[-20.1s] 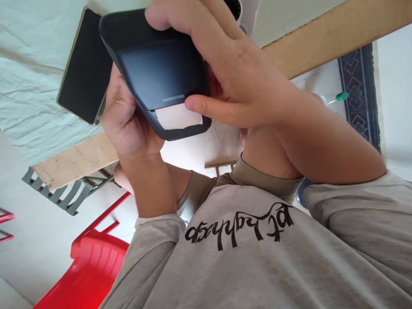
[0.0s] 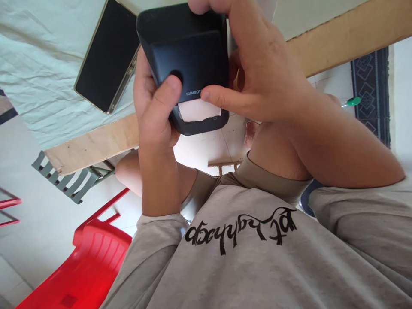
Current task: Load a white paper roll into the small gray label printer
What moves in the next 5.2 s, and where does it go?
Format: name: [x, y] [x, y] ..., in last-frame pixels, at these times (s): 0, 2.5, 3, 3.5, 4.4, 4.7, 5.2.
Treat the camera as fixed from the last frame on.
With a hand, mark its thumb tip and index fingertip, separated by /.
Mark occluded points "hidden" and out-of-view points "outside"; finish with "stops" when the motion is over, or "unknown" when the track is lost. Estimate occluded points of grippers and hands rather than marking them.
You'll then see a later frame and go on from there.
small gray label printer: [187, 70] [179, 65] [182, 62] [180, 65] [186, 64] [186, 65] [182, 65]
white paper roll with wide black core: [243, 31] [243, 31] [243, 31] [243, 31] outside [204, 48] [184, 70]
white paper roll with narrow core: [198, 110] hidden hidden outside stops
left hand: [158, 96]/[166, 52] [114, 48]/[153, 59] [116, 51]/[160, 56] [130, 51]/[161, 43] [141, 61]/[167, 43] [149, 60]/[166, 38] [141, 65]/[170, 40]

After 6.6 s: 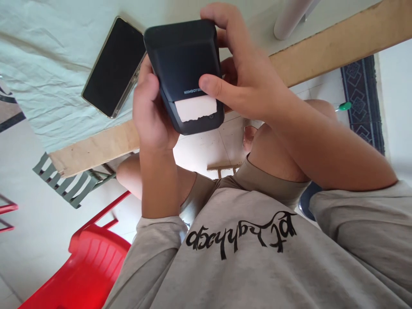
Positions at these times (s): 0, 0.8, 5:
white paper roll with narrow core: [292, 17] [292, 17] [185, 51]
left hand: [156, 80]/[169, 50] [162, 76]/[170, 64] [138, 95]/[156, 55]
right hand: [200, 82]/[199, 19] [216, 96]/[207, 18] [187, 72]/[184, 50]

